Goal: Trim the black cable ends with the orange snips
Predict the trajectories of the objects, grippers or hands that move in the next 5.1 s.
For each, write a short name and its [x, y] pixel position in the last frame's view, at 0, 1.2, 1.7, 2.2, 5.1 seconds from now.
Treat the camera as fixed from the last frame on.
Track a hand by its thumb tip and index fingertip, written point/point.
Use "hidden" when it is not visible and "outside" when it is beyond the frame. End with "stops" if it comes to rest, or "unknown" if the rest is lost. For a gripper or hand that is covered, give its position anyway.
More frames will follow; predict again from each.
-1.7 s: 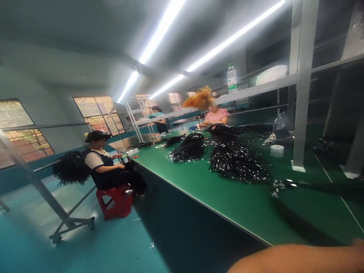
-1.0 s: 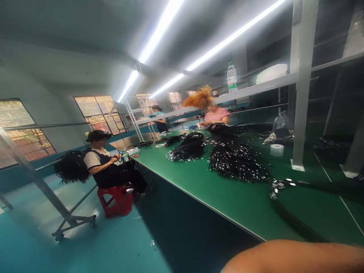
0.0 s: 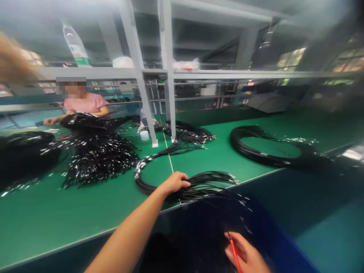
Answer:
orange-handled snips: [234, 253] [235, 194] [235, 208] [233, 200] [249, 248]
left hand: [191, 184]/[190, 182] [188, 183]/[186, 182] [186, 172]/[184, 171] [189, 181]/[188, 178] [210, 185]/[212, 181]
right hand: [226, 249]/[224, 237] [227, 182]/[229, 182] [228, 194]/[229, 191] [225, 187]/[227, 185] [240, 236]/[238, 234]

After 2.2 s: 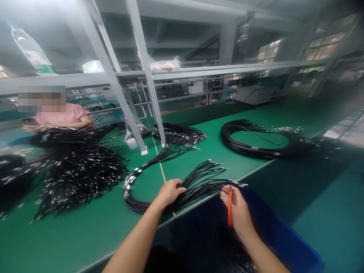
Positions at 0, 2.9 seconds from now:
orange-handled snips: [230, 205] [254, 255]
left hand: [184, 189]/[182, 186] [205, 192]/[207, 187]
right hand: [222, 192]/[224, 189] [242, 244]/[241, 240]

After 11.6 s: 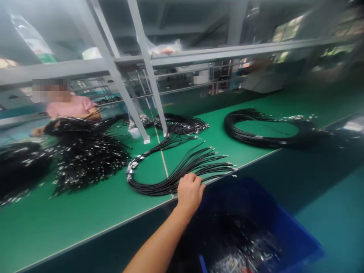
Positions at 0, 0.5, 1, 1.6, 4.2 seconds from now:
orange-handled snips: hidden hidden [240, 231] [197, 175] hidden
left hand: [203, 185]/[202, 181] [205, 180]/[205, 181] [181, 174]/[179, 174] [174, 182]/[170, 184] [240, 200]/[244, 193]

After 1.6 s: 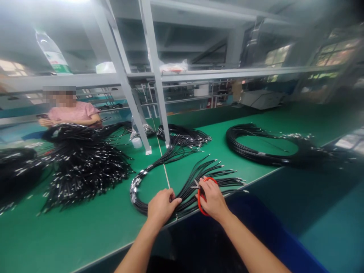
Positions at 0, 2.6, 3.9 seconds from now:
orange-handled snips: [202, 193] hidden outside
single black cable: hidden [265, 223] [267, 271]
left hand: [178, 199]/[173, 202] [254, 226]/[257, 218] outside

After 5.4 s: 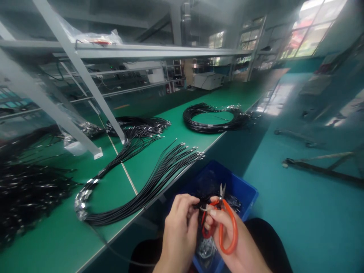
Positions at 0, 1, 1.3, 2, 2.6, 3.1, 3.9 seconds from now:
orange-handled snips: [222, 214] [224, 211] [228, 213] [242, 211] [236, 213] [232, 215] [231, 221]
single black cable: [199, 207] [192, 203] [151, 230] [204, 206] [207, 216] [206, 215] [205, 213]
left hand: [196, 208]/[202, 206] [192, 206]/[195, 206] [179, 222]/[176, 217] [207, 214]/[209, 211] [209, 222]/[210, 231] [207, 220]/[207, 228] [206, 221]/[206, 228]
right hand: [212, 207]/[214, 201] [216, 209]/[215, 200] [222, 207]/[220, 196] [231, 200]/[230, 192] [220, 205]/[223, 194] [213, 205]/[220, 196] [215, 207]/[219, 200]

